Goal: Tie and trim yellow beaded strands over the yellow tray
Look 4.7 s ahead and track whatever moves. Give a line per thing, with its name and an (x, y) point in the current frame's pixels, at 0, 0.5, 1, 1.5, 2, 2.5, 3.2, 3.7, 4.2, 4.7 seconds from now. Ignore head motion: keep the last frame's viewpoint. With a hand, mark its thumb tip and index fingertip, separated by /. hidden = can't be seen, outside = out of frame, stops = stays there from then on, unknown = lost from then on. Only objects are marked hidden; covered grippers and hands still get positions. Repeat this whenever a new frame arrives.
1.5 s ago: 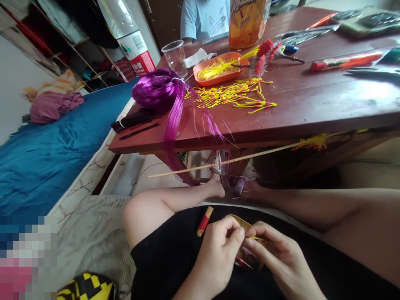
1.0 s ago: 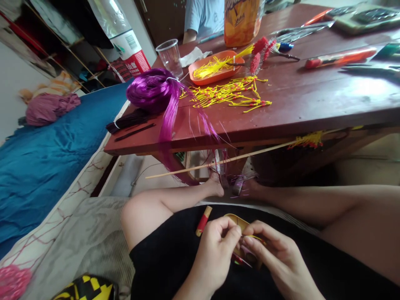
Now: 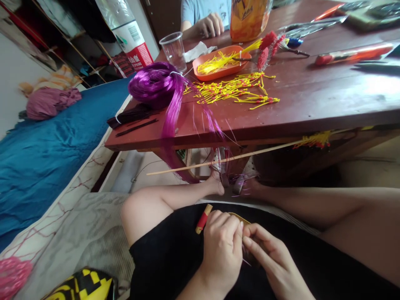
yellow beaded strand: (248, 235) (247, 233) (246, 232) (255, 236) (256, 238) (253, 241) (211, 231) (218, 237) (217, 240) (239, 265)
green-handled crochet hook: (243, 261) (243, 261) (243, 261) (243, 261) (243, 261) (243, 261) hidden hidden (226, 250) (287, 285)
left hand: (237, 221)/(243, 242) (243, 226)/(240, 244) (242, 227)/(243, 243) (244, 228)/(240, 247) (243, 231)/(244, 252) (243, 236)/(238, 253) (200, 235)/(202, 250) (210, 239)/(210, 254) (210, 241)/(211, 258) (236, 265)/(232, 283)
right hand: (244, 235)/(247, 247) (246, 235)/(249, 244) (244, 232)/(239, 237) (247, 239)/(242, 241) (252, 240)/(251, 255) (252, 240)/(249, 244) (235, 246)/(238, 244) (229, 261)/(230, 253) (244, 254)/(230, 243) (246, 261)/(241, 259)

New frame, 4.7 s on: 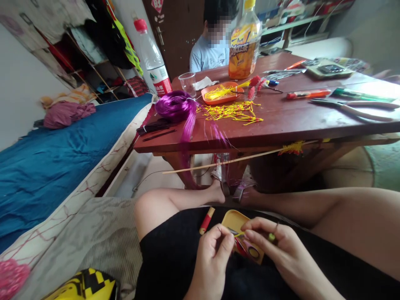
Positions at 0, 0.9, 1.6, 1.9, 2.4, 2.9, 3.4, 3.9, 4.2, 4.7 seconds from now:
yellow beaded strand: (239, 235) (242, 237) (232, 223) (242, 232) (253, 232) hidden hidden hidden hidden hidden
red thread spool: (207, 220) (207, 220) (207, 220) (207, 220) (210, 214) (250, 277) outside outside outside hidden
green-handled crochet hook: (272, 237) (260, 242) (243, 235) (242, 230) (265, 233) (263, 220) (262, 269) outside outside outside
left hand: (236, 232)/(234, 249) (235, 237)/(239, 247) (229, 226)/(232, 236) (239, 236)/(241, 248) (206, 219)/(210, 212) outside/(262, 285) outside outside outside outside
right hand: (244, 230)/(241, 234) (253, 228)/(244, 233) (256, 243)/(241, 244) (246, 235)/(242, 242) (257, 218)/(253, 233) (267, 223)/(274, 250) (260, 234)/(269, 259) outside (267, 260)/(278, 286) outside

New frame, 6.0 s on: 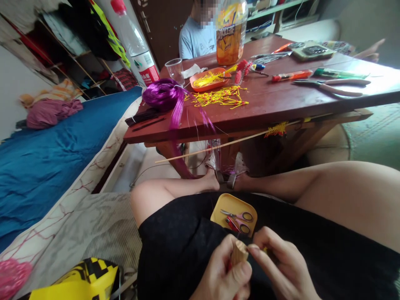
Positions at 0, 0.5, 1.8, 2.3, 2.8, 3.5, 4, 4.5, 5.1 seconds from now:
yellow beaded strand: hidden hidden hidden hidden (305, 183) (239, 199) (243, 202) (247, 205) (209, 194)
red thread spool: (238, 257) outside (257, 294) (213, 228) (197, 190) (205, 205) stops
green-handled crochet hook: (265, 249) (253, 270) (254, 268) (326, 199) (319, 182) (248, 197) (251, 184) hidden hidden
left hand: (245, 262)/(248, 263) outside outside (220, 211)/(223, 210) (199, 187)/(201, 195) (237, 208)/(239, 198) (192, 210)/(215, 196) (235, 205)/(239, 212) (196, 194)/(197, 208)
right hand: (250, 244)/(262, 262) (231, 276)/(255, 284) (242, 239)/(252, 255) (318, 181)/(323, 204) (314, 171)/(312, 186) (243, 188)/(246, 200) (250, 187)/(252, 200) unknown

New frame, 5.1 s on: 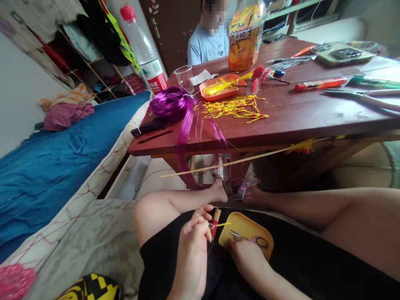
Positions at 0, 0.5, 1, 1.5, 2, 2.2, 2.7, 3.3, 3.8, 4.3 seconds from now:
yellow beaded strand: (223, 224) (219, 225) (217, 227) (243, 288) (247, 285) (251, 274) outside outside outside (260, 253)
small pink-handled scissors: (249, 239) (249, 239) (248, 257) hidden hidden hidden hidden hidden hidden hidden
left hand: (207, 222)/(208, 241) (202, 225)/(208, 243) (200, 234)/(209, 241) (223, 294)/outside (244, 283)/outside (247, 265)/(258, 277) (255, 281)/outside (222, 275)/(218, 247) outside/(299, 280) (259, 234)/(265, 260)
right hand: (236, 244)/(231, 248) (248, 245)/(242, 247) (261, 252)/(251, 251) (272, 263)/(269, 249) outside/(264, 274) (265, 297)/(267, 276) (270, 275)/(276, 264) (290, 287)/(297, 272) (301, 276)/(312, 267) (273, 236)/(282, 233)

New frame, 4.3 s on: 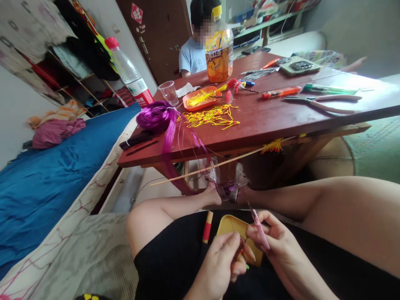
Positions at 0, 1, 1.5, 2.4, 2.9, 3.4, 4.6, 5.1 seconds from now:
yellow beaded strand: (241, 248) (233, 229) (238, 243) (238, 243) (231, 236) (232, 239) (232, 246) (226, 229)
small pink-handled scissors: (258, 225) (243, 221) (245, 220) (247, 220) (260, 263) (260, 273) (247, 263) (243, 253)
right hand: (249, 230)/(260, 228) (240, 224)/(249, 223) (239, 223)/(248, 223) (239, 221)/(249, 221) (248, 271)/(257, 274) (260, 287)/(249, 262) (242, 271)/(229, 262) (236, 257)/(230, 258)

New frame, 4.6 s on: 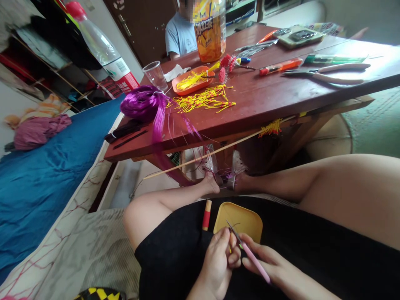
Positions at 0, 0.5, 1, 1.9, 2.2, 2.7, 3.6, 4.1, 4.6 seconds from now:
yellow beaded strand: (230, 233) (224, 217) hidden hidden hidden hidden hidden (217, 231) (217, 229)
small pink-handled scissors: (246, 248) (241, 239) (242, 235) (242, 235) (244, 234) (243, 225) (239, 222) hidden hidden
red lighter: (237, 235) (237, 235) (237, 235) (237, 235) (237, 235) (234, 238) (230, 242) (230, 225) (231, 225)
left hand: (230, 228)/(231, 244) (229, 219)/(228, 215) (231, 217)/(229, 214) (231, 213)/(233, 230) (227, 211)/(228, 229) (206, 213)/(212, 227) (199, 227)/(206, 251) (215, 234)/(225, 245) (212, 229)/(219, 248)
right hand: (241, 258)/(228, 249) (235, 243)/(229, 244) (234, 236)/(228, 241) (235, 232)/(246, 253) (236, 231)/(247, 252) (246, 224)/(245, 213) (228, 239)/(229, 237) (219, 236)/(221, 232) (231, 228)/(227, 223)

